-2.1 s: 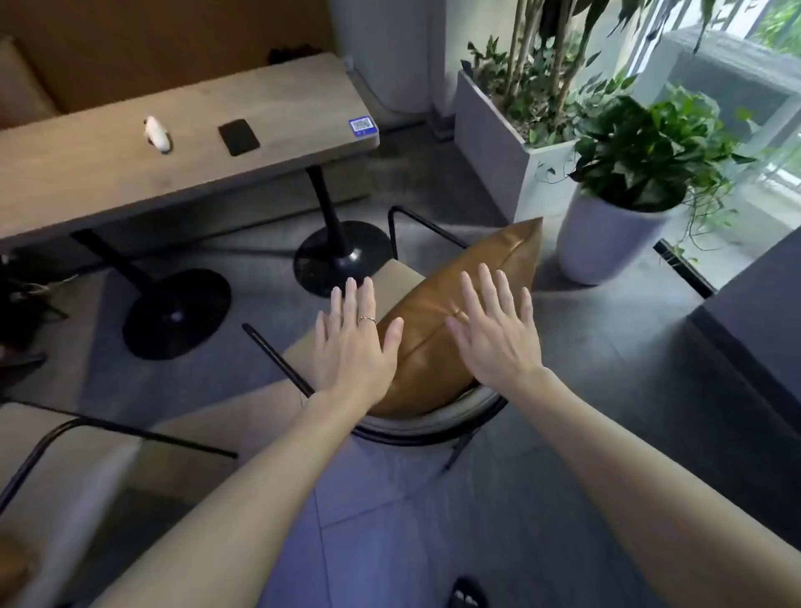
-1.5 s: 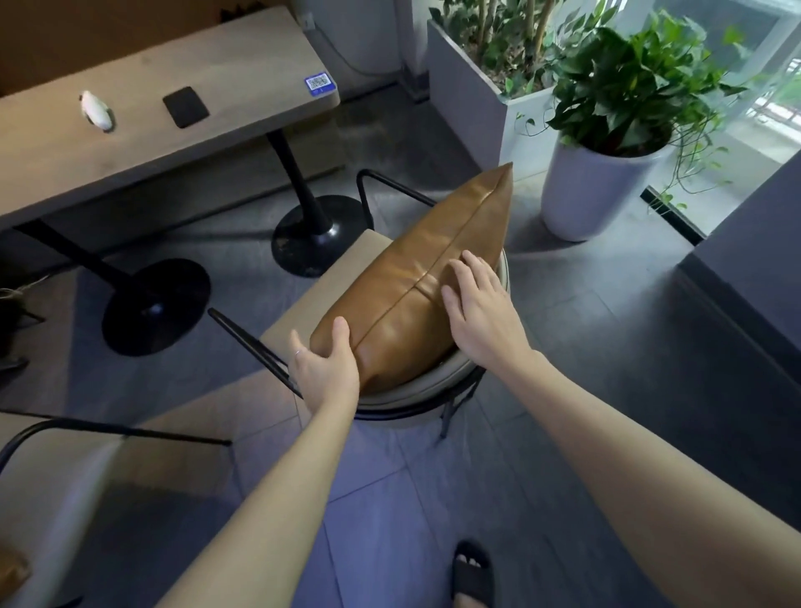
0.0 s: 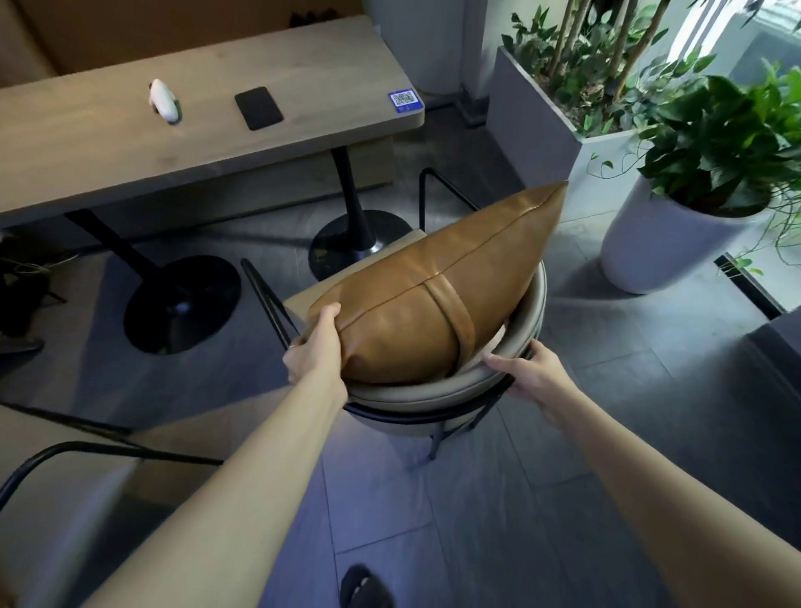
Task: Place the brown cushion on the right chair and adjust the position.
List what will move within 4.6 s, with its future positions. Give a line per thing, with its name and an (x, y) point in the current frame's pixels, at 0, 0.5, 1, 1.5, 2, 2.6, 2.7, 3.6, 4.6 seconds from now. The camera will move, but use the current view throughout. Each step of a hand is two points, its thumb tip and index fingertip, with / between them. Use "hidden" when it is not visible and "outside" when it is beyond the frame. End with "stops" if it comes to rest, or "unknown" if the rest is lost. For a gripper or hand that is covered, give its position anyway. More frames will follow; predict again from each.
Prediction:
brown leather cushion: (436, 288) (411, 274) (372, 254) (357, 240) (335, 230) (325, 249) (324, 249) (308, 250) (304, 254)
grey chair with black metal frame: (403, 355) (387, 332) (359, 306) (352, 292) (360, 297) (349, 301) (349, 304) (338, 309) (334, 315)
left hand: (340, 299)/(317, 332) (307, 267)/(280, 296) (264, 225)/(243, 252) (253, 205)/(220, 224) (433, 219)/(405, 152) (428, 248)/(438, 179) (428, 251)/(439, 182) (415, 260)/(429, 180) (419, 264)/(431, 182)
right hand: (483, 356)/(498, 349) (437, 326)/(470, 324) (387, 293)/(438, 298) (369, 273)/(425, 280) (435, 250)/(467, 254) (439, 239)/(445, 233) (437, 240)/(445, 235) (429, 236)/(439, 232) (427, 237)/(445, 234)

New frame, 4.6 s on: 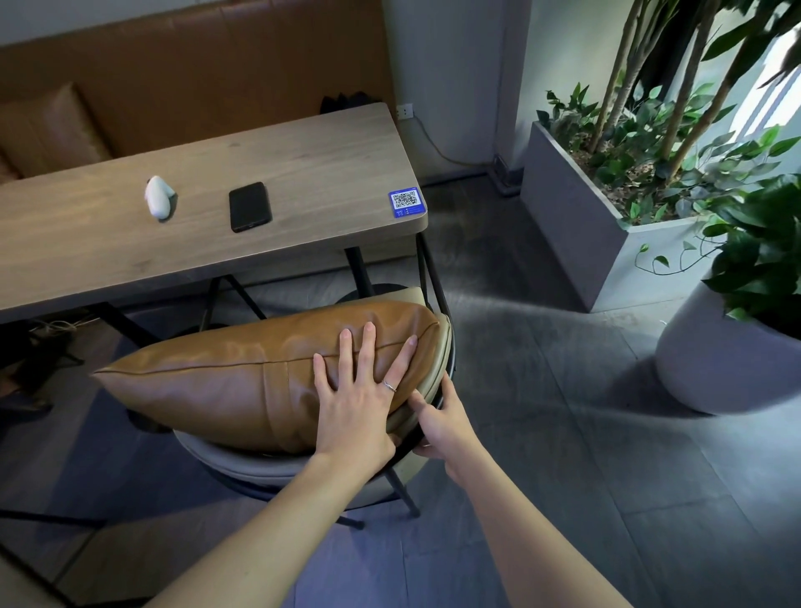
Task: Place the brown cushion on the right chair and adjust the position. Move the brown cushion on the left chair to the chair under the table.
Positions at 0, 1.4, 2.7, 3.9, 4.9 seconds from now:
brown leather cushion: (273, 376) (349, 332) stops
grey chair with black metal frame: (315, 432) (361, 388) stops
grey chair with black metal frame: (43, 559) (43, 559) outside outside outside

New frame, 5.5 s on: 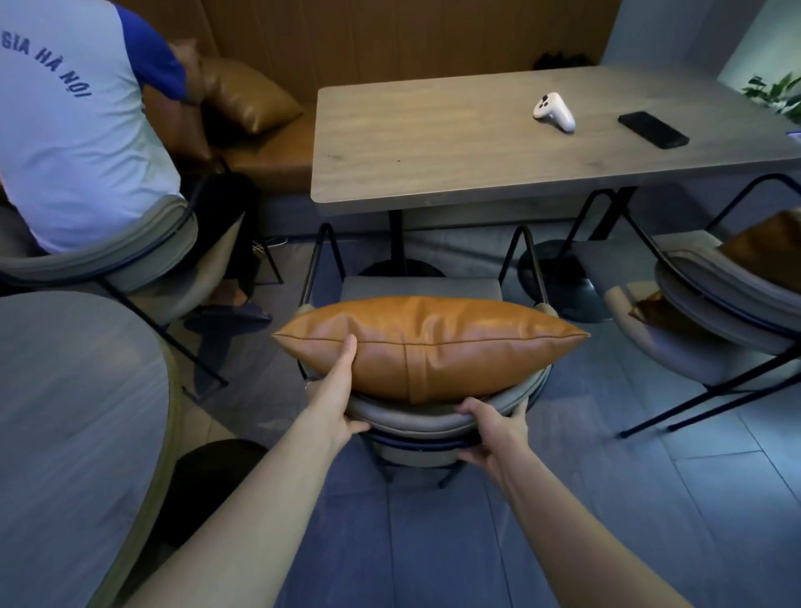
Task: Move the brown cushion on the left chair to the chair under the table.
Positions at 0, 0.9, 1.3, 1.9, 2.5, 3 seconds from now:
brown leather cushion: (425, 347) (460, 321) stops
grey chair with black metal frame: (423, 382) (444, 361) (438, 361) (434, 352) (431, 356) (438, 353)
left hand: (356, 333)/(329, 371) (396, 319)/(371, 352) (357, 308)/(342, 335) (355, 299)/(353, 322) (355, 305)/(353, 325) (349, 309)/(317, 311)
right hand: (455, 411)/(513, 395) (488, 374)/(535, 360) (390, 398)/(405, 382) (390, 405)/(402, 386) (385, 395)/(403, 387) (387, 382)/(397, 375)

